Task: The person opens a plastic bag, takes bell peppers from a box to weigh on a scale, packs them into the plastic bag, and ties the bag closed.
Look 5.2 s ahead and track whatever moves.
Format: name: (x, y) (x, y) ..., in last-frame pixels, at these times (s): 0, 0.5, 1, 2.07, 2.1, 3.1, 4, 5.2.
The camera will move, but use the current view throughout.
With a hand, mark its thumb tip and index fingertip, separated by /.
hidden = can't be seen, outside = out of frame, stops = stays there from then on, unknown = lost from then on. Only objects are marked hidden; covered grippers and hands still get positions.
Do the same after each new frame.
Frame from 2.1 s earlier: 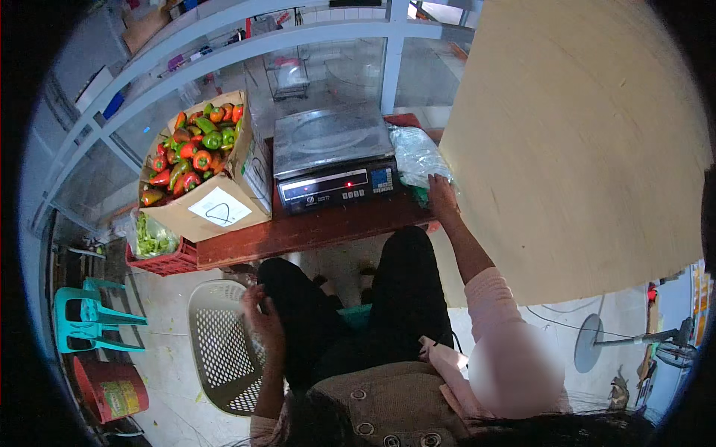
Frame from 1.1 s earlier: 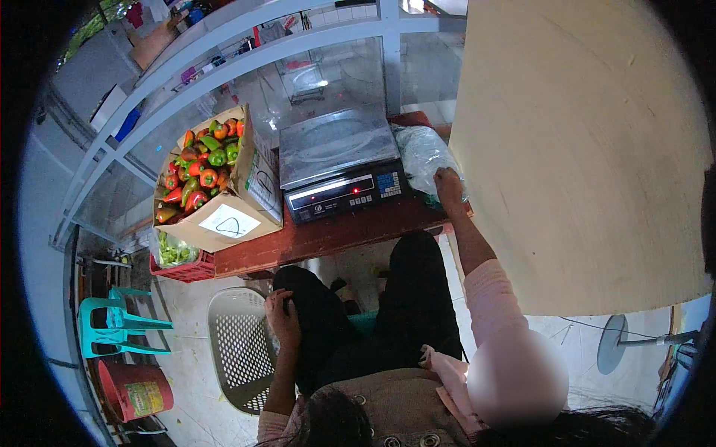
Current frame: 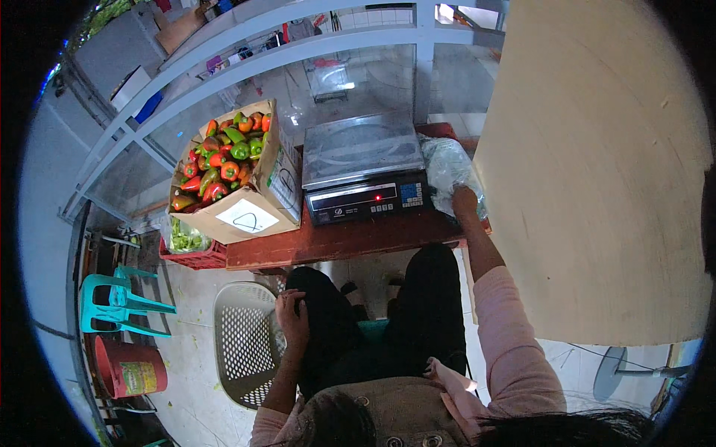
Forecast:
clear plastic bag: hidden (467, 163) (472, 149) (329, 239) (327, 240) (307, 240) (329, 252) (325, 281)
right hand: (453, 192)/(454, 191) (471, 153)/(472, 155) (485, 99)/(484, 105) (322, 201)/(334, 200) (320, 202)/(333, 202) (351, 235)/(350, 221) (431, 224)/(430, 222) (353, 281)/(360, 282)

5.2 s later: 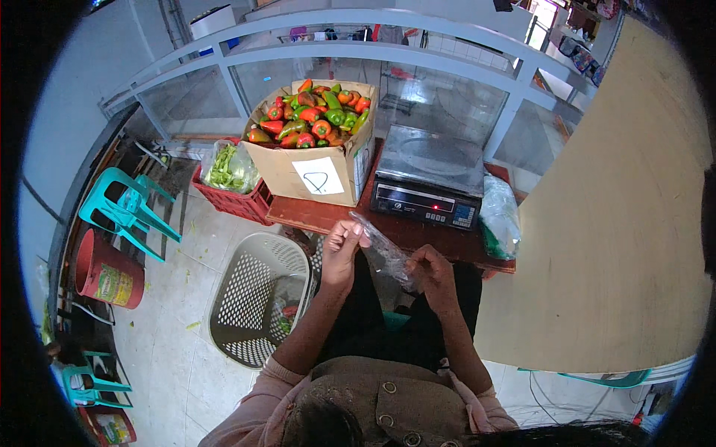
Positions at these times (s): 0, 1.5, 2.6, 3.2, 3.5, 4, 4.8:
clear plastic bag: (386, 253) (399, 256) (400, 262) stops
slim curved green pepper: hidden hidden (313, 114) (294, 124) (299, 120) (437, 132) (446, 163)
small brownish-green pepper: hidden hidden (334, 98) (376, 117) (397, 128) (433, 147) (458, 171)
left hand: (355, 225)/(361, 233) (383, 267)/(389, 264) (385, 244)/(387, 239) (387, 249)/(389, 241) (384, 250)/(388, 240) (380, 243)/(381, 240) (385, 249)/(388, 241)
right hand: (410, 261)/(414, 264) (428, 250)/(423, 248) (344, 108)/(355, 101) (294, 128)/(294, 117) (303, 126)/(300, 114) (430, 140)/(440, 135) (458, 162)/(466, 162)

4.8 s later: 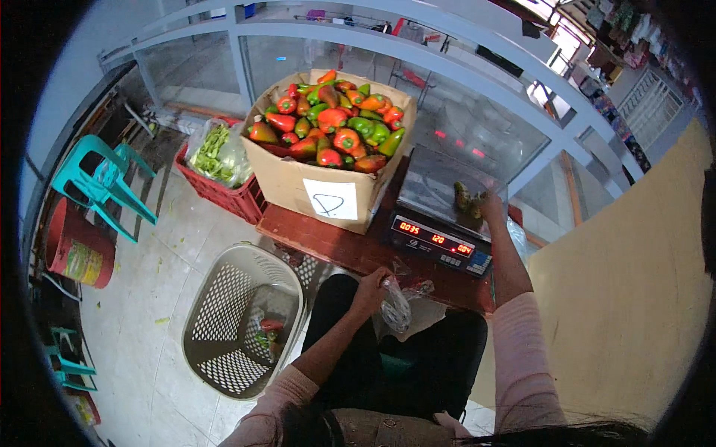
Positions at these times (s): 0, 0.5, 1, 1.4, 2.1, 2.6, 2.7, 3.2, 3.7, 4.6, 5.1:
clear plastic bag: (398, 303) (400, 301) (403, 302) (395, 300) (391, 304) (388, 298) (390, 296) (399, 307) (411, 311) stops
large red pepper: (331, 118) (324, 121) (361, 130) (478, 154) (463, 182) (472, 187) stops
tapered red-brown pepper: hidden hidden hidden (354, 146) (354, 146) (354, 146) (354, 146) (354, 146) (354, 146) (353, 149) (357, 127)
left hand: (386, 284)/(390, 276) (386, 283)/(390, 275) (385, 284)/(389, 274) (383, 279)/(386, 276) (381, 280)/(382, 281) (377, 281)/(379, 277) (376, 284)/(378, 278) (388, 301)/(394, 292) (397, 298)/(401, 292) (396, 295)/(398, 292) (395, 292)/(397, 290)
right hand: (474, 197)/(481, 198) (329, 128)/(330, 121) (371, 114)/(360, 114) (486, 145)/(483, 144) (457, 180)/(466, 172) (483, 299)/(479, 301) (469, 315)/(469, 313) (475, 301)/(476, 300) (362, 154)/(363, 143) (354, 164)/(345, 142) (360, 127)/(365, 117)

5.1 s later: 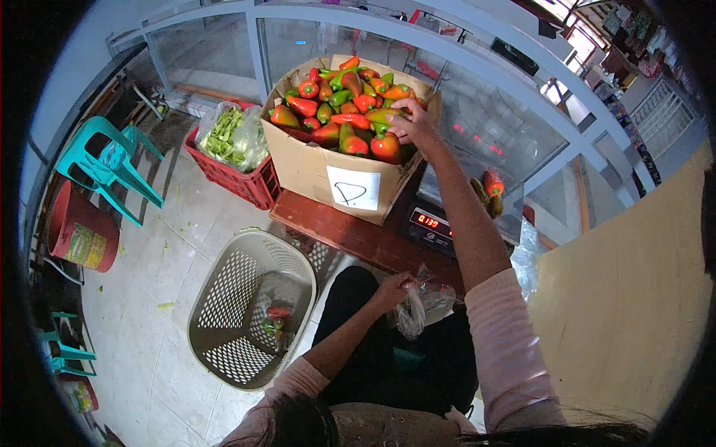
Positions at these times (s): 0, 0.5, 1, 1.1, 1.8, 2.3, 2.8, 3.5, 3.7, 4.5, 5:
clear plastic bag: (420, 304) (418, 305) (408, 300) (410, 300) (406, 300) (402, 300) (396, 300) (408, 313) (406, 311) (395, 318) (422, 288)
large red pepper: (492, 183) (492, 183) (492, 183) (492, 183) (492, 183) (492, 183) (492, 183) (492, 183) (481, 177) (508, 220) (436, 327)
tapered red-brown pepper: (384, 116) (387, 113) (463, 154) (491, 181) (468, 188) stops
left hand: (409, 285)/(411, 282) (408, 287)/(410, 282) (397, 285)/(403, 275) (398, 286)/(403, 279) (391, 288)/(399, 280) (389, 286)/(400, 277) (386, 296)/(389, 288) (391, 310)/(399, 301) (386, 311)/(393, 303) (394, 294)/(400, 288) (407, 276)/(414, 276)
right hand: (387, 117)/(391, 106) (389, 115)/(399, 107) (464, 162)/(476, 156) (486, 188)/(499, 183) (464, 189)/(470, 178) (489, 280)/(495, 273) (479, 308)/(481, 308) (517, 210)/(519, 205) (479, 177)/(484, 170) (525, 213)/(521, 208) (437, 310)/(433, 295)

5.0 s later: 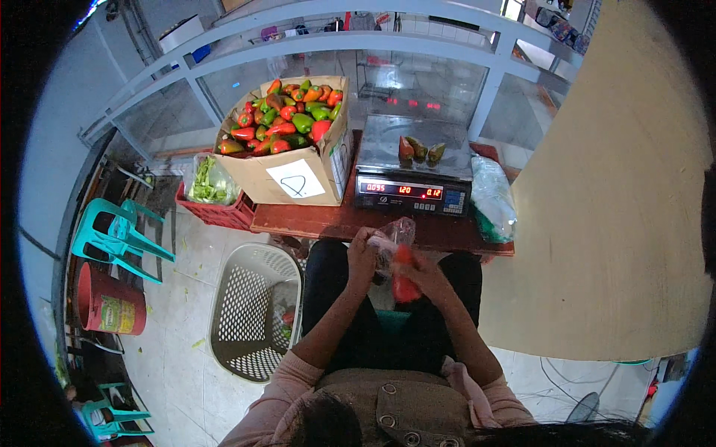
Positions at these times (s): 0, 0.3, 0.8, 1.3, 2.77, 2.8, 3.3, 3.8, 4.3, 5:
clear plastic bag: (390, 246) (383, 224) (403, 226) (392, 237) (393, 262) (392, 262) (394, 264) (404, 277) (394, 276) (367, 261)
large red pepper: (405, 275) (414, 260) (417, 248) (399, 230) (388, 264) (386, 264) hidden hidden hidden hidden
tapered red-brown pepper: (405, 150) (405, 150) (405, 150) (405, 150) (411, 153) (409, 153) (406, 253) hidden hidden (371, 264)
left hand: (373, 239)/(379, 237) (399, 244)/(394, 240) (404, 257)/(399, 250) (409, 262)/(405, 257) (381, 251)/(384, 254) (379, 250)/(383, 253) (384, 246)/(387, 246) (424, 273)/(424, 262) (414, 268)/(411, 260) (349, 246)/(352, 243)
right hand: (398, 258)/(398, 247) (419, 242)/(409, 231) (440, 234)/(432, 232) (419, 251)/(425, 244) (404, 154)/(411, 138) (404, 154)/(410, 138) (405, 266)/(399, 245) (423, 261)/(410, 265) (390, 273)/(387, 268) (382, 284)/(382, 276)

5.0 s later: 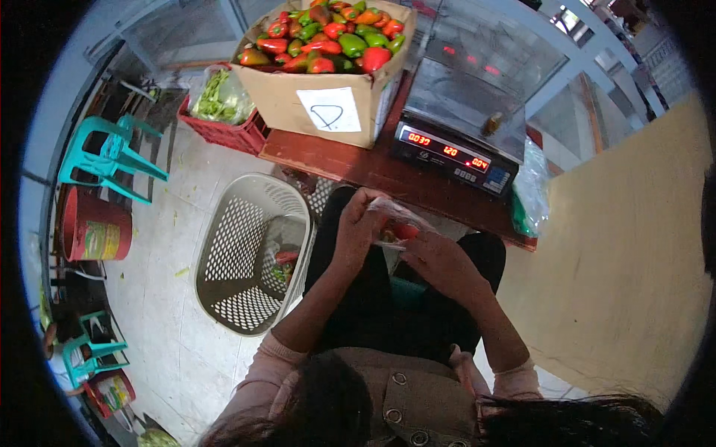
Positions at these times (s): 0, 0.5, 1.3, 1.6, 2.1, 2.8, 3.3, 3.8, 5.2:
clear plastic bag: (398, 226) (422, 247) (418, 237) (420, 235) (418, 248) (442, 181) (444, 157) (470, 206) (432, 209)
small brownish-green pepper: (491, 124) (491, 124) (491, 127) (474, 226) hidden hidden hidden hidden hidden
large red pepper: hidden hidden hidden hidden hidden (424, 214) (448, 208) (493, 245) hidden
tapered red-brown pepper: (403, 231) (412, 231) (427, 231) (424, 233) hidden hidden hidden hidden hidden
left hand: (382, 204)/(386, 202) (421, 229)/(419, 230) (401, 206)/(402, 215) (404, 210)/(407, 215) (428, 247)/(425, 251) (415, 128)/(416, 136) (419, 155)/(408, 85) (470, 177)/(480, 174) (467, 126)/(470, 114)
right hand: (409, 256)/(408, 245) (426, 270)/(419, 252) (485, 122)/(490, 111) (473, 216)/(459, 207) (425, 242)/(411, 241) (456, 180)/(471, 132) (469, 121)/(468, 98) (419, 113)/(412, 106) (421, 191)/(414, 189)

